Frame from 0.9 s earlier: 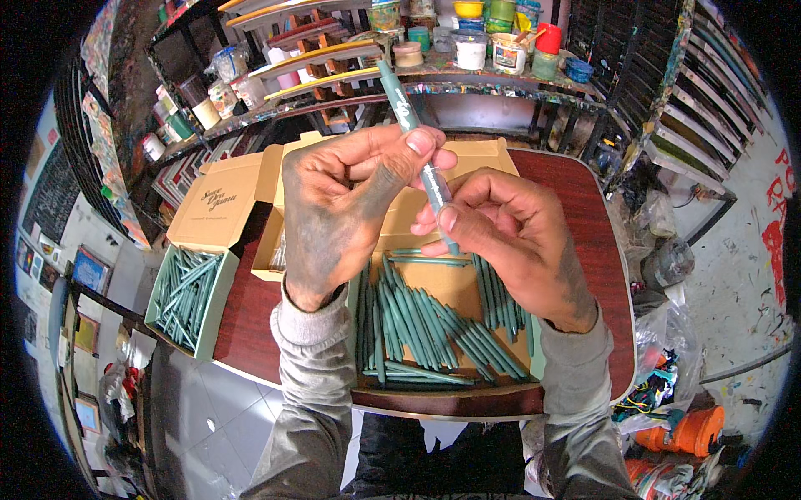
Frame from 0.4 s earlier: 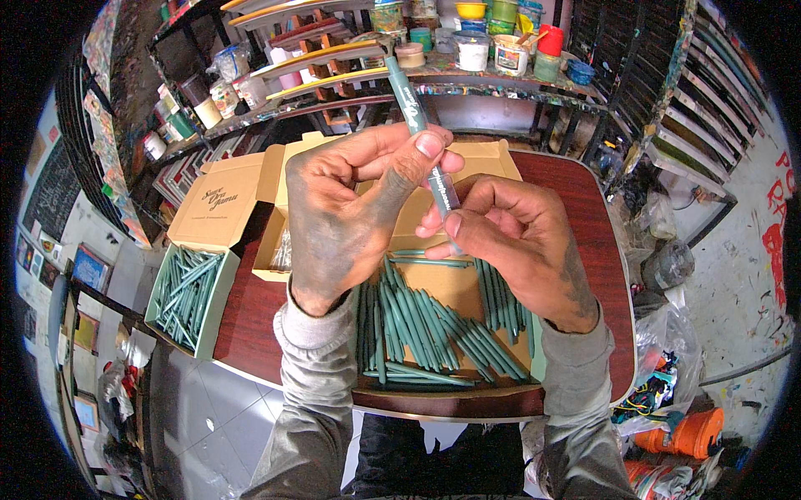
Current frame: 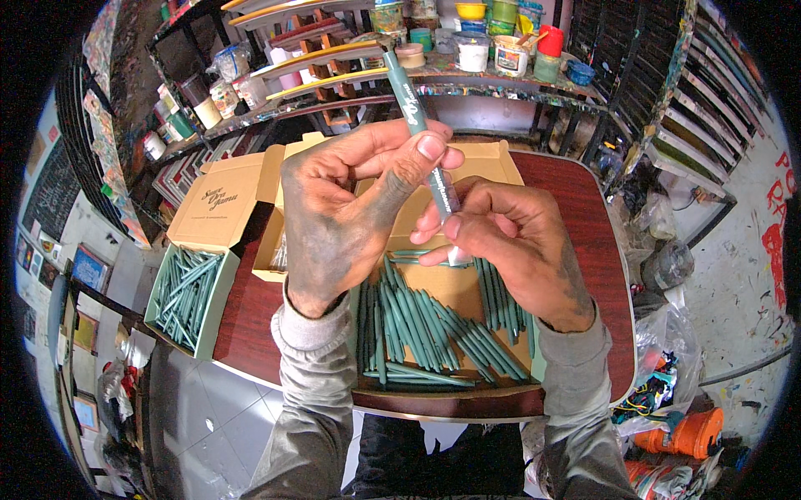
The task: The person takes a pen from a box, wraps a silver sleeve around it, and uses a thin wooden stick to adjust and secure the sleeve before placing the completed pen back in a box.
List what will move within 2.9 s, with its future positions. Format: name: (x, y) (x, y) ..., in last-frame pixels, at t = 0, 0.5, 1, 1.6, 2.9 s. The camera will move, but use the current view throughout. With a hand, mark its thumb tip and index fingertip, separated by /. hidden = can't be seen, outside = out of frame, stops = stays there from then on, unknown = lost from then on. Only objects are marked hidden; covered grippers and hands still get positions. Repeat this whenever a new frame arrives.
teal pen with white lettering: (423, 145) (432, 143) (425, 137) (435, 135) (413, 124)
silver pen sleeve: (444, 197) (453, 197) (443, 203) (441, 197) (437, 172)
left hand: (428, 136)/(434, 129) (440, 158)/(448, 136) (440, 158)/(443, 131) (451, 164)/(449, 128) (433, 149)/(428, 113)
right hand: (451, 220)/(437, 235) (457, 214)/(449, 232) (460, 202)/(448, 204) (467, 191)/(492, 143) (443, 201)/(452, 171)

